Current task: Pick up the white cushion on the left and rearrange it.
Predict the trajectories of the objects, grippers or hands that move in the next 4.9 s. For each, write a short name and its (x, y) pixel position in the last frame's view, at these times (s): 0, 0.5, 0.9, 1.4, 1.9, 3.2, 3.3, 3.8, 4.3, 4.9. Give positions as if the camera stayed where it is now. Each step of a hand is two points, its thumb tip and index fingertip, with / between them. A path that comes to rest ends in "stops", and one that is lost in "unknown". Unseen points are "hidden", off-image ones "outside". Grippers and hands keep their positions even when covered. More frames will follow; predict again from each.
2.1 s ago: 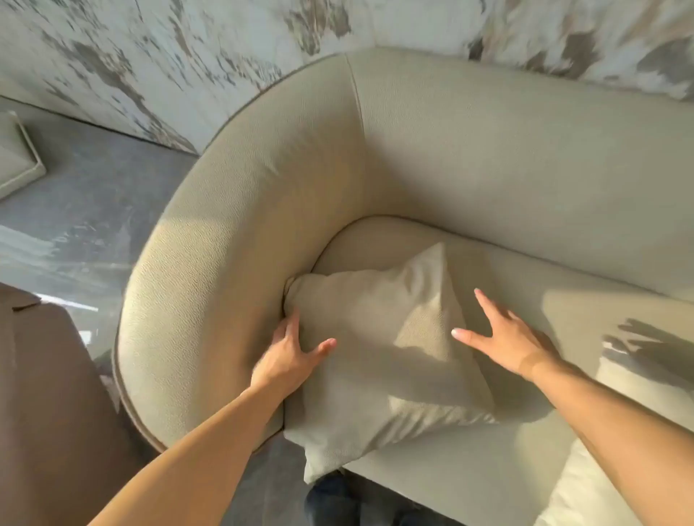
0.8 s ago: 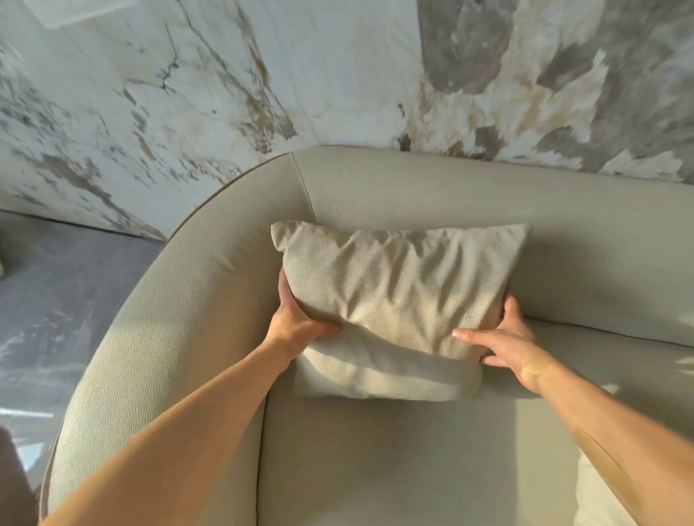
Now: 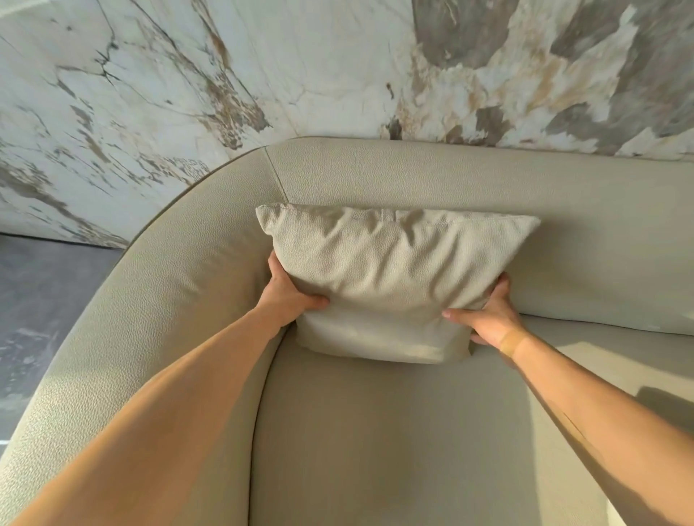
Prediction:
left hand: (331, 303)/(285, 248) (323, 301)/(259, 243) (335, 317)/(262, 191) outside unknown
right hand: (443, 313)/(487, 271) (458, 311)/(526, 255) (552, 349)/(638, 243) unknown

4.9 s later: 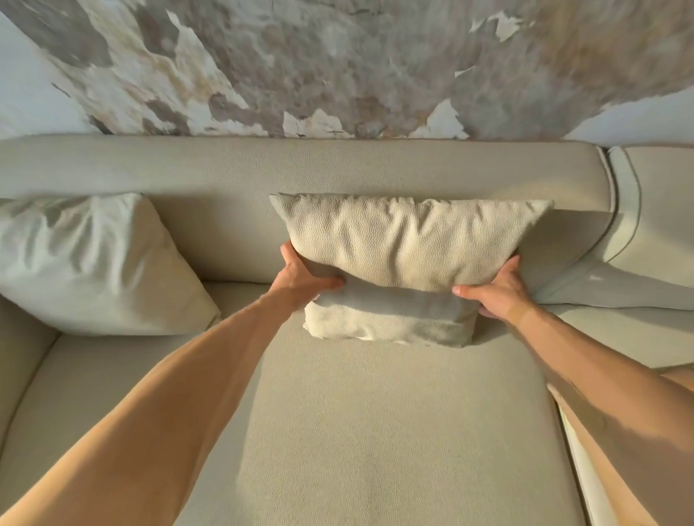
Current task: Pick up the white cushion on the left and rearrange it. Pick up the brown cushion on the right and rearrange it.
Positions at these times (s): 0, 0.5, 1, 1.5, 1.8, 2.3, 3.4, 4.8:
off-white cushion: (399, 269) (398, 271) (383, 274) stops
left hand: (344, 281)/(302, 252) (338, 289)/(282, 240) (347, 317)/(267, 204) outside/(603, 213) unknown
right hand: (450, 289)/(502, 254) (456, 293)/(526, 250) (600, 384)/(686, 285) unknown

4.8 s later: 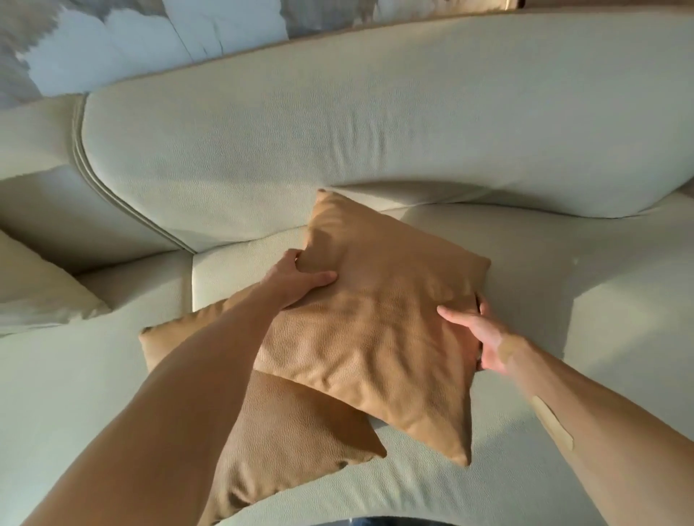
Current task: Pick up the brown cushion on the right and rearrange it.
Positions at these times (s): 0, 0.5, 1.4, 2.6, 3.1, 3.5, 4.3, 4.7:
brown cushion: (380, 320) (465, 260) (584, 191) (484, 176) stops
brown cushion: (276, 423) (276, 423) (276, 423) (276, 423) (186, 403) (189, 400) (163, 218) (185, 215)
left hand: (338, 273)/(306, 255) (404, 252)/(351, 199) (526, 226)/(474, 180) (266, 323)/(212, 284) (192, 376)/(154, 356) (182, 379)/(155, 364) (168, 256)/(93, 208) (167, 256)/(102, 199)
right hand: (432, 310)/(466, 294) (549, 247)/(585, 230) (647, 219)/outside (384, 292)/(416, 249) (267, 333)/(307, 293) (260, 338)/(302, 293) (251, 227)/(297, 160) (256, 217)/(302, 150)

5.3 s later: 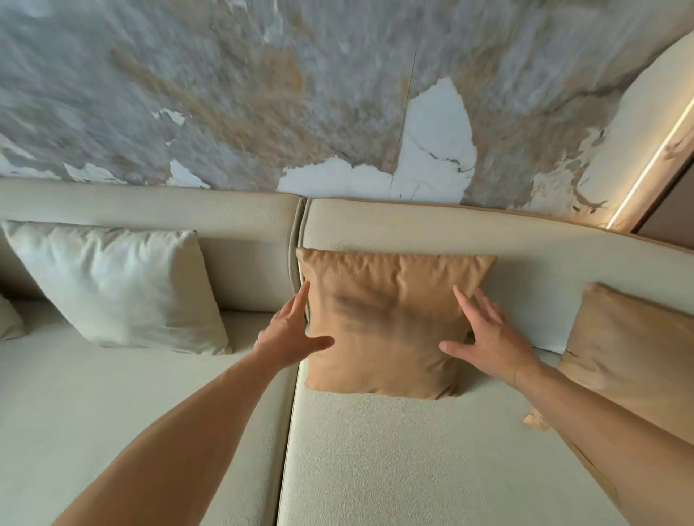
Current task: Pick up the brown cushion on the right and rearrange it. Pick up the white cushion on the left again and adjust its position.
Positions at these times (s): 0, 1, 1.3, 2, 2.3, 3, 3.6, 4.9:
off-white cushion: (9, 320) (9, 320) (9, 320) (9, 320) (9, 320) (9, 320) (9, 320) outside
right hand: (438, 342)/(457, 282) outside/(317, 426) unknown

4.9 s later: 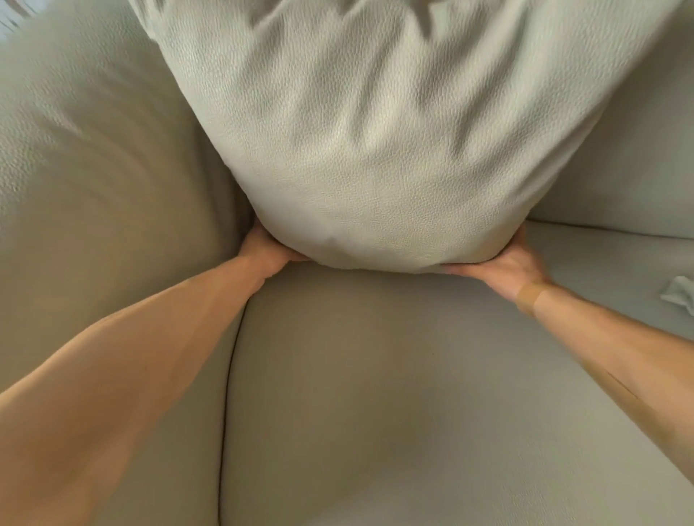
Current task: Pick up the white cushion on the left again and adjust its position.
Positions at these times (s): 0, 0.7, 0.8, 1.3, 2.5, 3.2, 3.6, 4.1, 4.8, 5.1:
off-white cushion: (390, 125) (396, 132) (397, 133) (391, 144) (374, 153) stops
off-white cushion: (681, 295) (681, 295) (681, 295) (681, 295) (681, 295) outside outside outside outside outside
left hand: (325, 259)/(289, 212) (195, 3)/(173, 18) outside outside/(139, 1) outside outside outside outside outside outside
right hand: (436, 269)/(494, 209) (614, 4)/(633, 9) outside outside/(662, 0) unknown

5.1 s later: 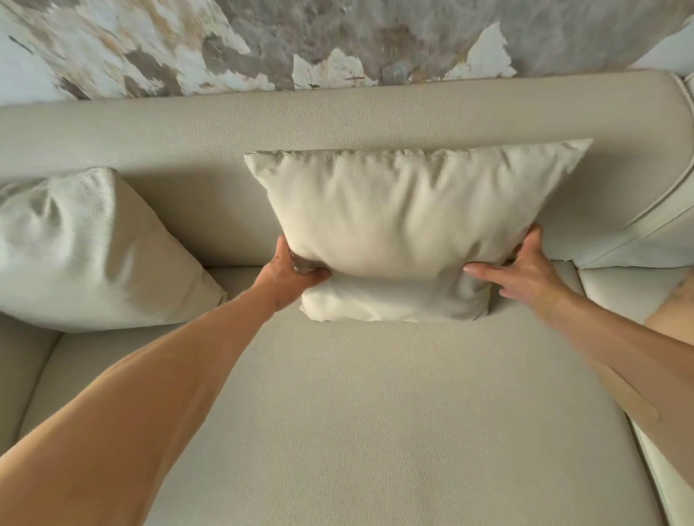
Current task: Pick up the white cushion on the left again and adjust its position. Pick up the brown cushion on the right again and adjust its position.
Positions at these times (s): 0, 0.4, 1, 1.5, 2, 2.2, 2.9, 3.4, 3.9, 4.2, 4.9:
off-white cushion: (401, 233) (410, 232) (431, 234) (428, 236) (425, 246) stops
left hand: (331, 274)/(301, 243) (335, 271)/(305, 239) (358, 270)/(328, 242) (351, 266)/(322, 232) (298, 229)/(266, 180) (224, 221)/(178, 146) unknown
right hand: (464, 268)/(509, 227) (467, 267)/(515, 229) (489, 266)/(540, 228) (493, 266)/(539, 228) (503, 257)/(565, 180) (521, 262)/(592, 142) unknown

